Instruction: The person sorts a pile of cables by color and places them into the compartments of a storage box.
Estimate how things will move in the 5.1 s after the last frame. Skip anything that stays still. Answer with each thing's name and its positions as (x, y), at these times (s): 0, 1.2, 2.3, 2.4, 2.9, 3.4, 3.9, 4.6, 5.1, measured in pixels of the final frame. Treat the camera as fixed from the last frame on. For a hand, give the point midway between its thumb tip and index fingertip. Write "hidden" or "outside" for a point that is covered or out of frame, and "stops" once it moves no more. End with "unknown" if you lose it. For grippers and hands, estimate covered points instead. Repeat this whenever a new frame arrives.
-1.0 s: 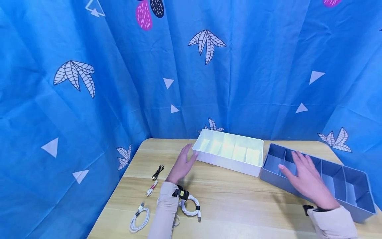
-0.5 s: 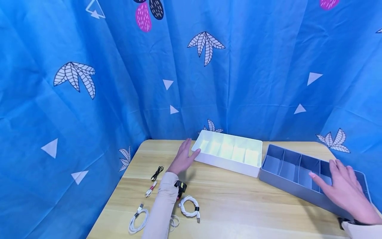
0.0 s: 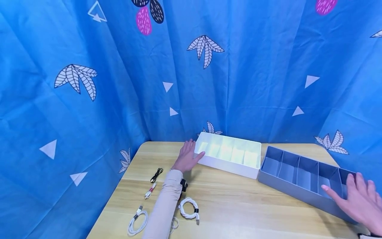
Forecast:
white compartment storage box: (227, 155) (228, 155) hidden hidden hidden (216, 159) hidden hidden (206, 167)
gray-blue compartment storage box: (313, 184) (312, 182) (304, 179) (303, 178) (299, 177) (295, 176) (290, 176) (286, 175) (282, 174)
right hand: (340, 182) (343, 195) (336, 189) (336, 188) (332, 186) (326, 183) (321, 180) (316, 178) (311, 177)

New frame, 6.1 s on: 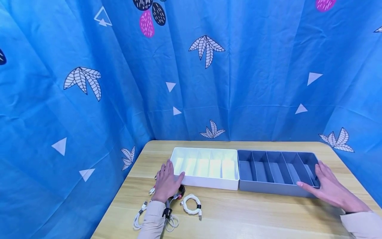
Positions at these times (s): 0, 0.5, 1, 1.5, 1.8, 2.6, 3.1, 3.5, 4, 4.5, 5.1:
right hand: (308, 174) (310, 173) (314, 172) (316, 170) stops

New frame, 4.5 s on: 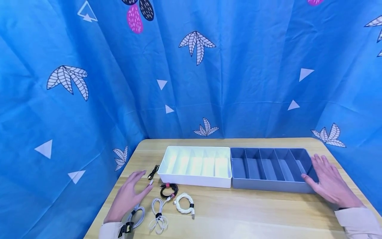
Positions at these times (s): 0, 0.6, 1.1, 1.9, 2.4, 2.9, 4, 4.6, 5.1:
coiled white USB cable with black tie: (136, 217) (136, 217) (136, 217) (136, 217) (135, 217) (134, 217) (134, 216) (134, 214) (137, 209)
left hand: (146, 179) (135, 189) (131, 200) (131, 214) (131, 217) (133, 218) (133, 219) (134, 215) (137, 210)

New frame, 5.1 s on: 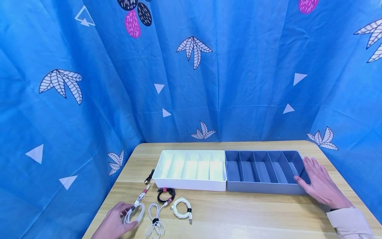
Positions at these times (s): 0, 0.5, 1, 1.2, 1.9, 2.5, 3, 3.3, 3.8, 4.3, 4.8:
coiled white USB cable with black tie: (134, 214) (139, 206) (141, 203) (142, 202) (147, 199) (150, 195) (153, 191) (156, 188) (163, 182) (168, 179) (174, 174)
left hand: (133, 216) (138, 209) (140, 205) (141, 203) (146, 201) (149, 197) (152, 192) (155, 189) (162, 184) (167, 182) (173, 178)

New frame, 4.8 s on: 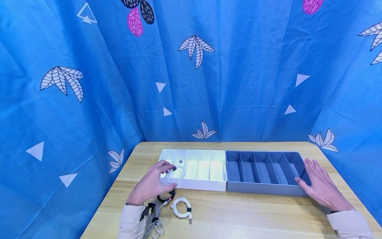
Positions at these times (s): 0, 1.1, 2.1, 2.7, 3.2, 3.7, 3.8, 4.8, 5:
coiled white USB cable with black tie: (175, 174) (186, 171) (200, 170) (206, 170) (211, 169) (214, 169) (214, 169) (224, 168) (225, 168)
left hand: (174, 177) (185, 173) (199, 172) (205, 171) (210, 170) (213, 170) (213, 170) (222, 170) (224, 170)

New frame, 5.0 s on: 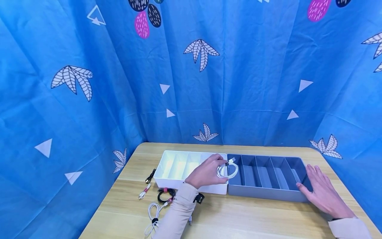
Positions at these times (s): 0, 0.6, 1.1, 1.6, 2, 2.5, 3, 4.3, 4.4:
coiled white USB cable with black tie: (227, 171) (231, 170) (233, 171) (234, 171) stops

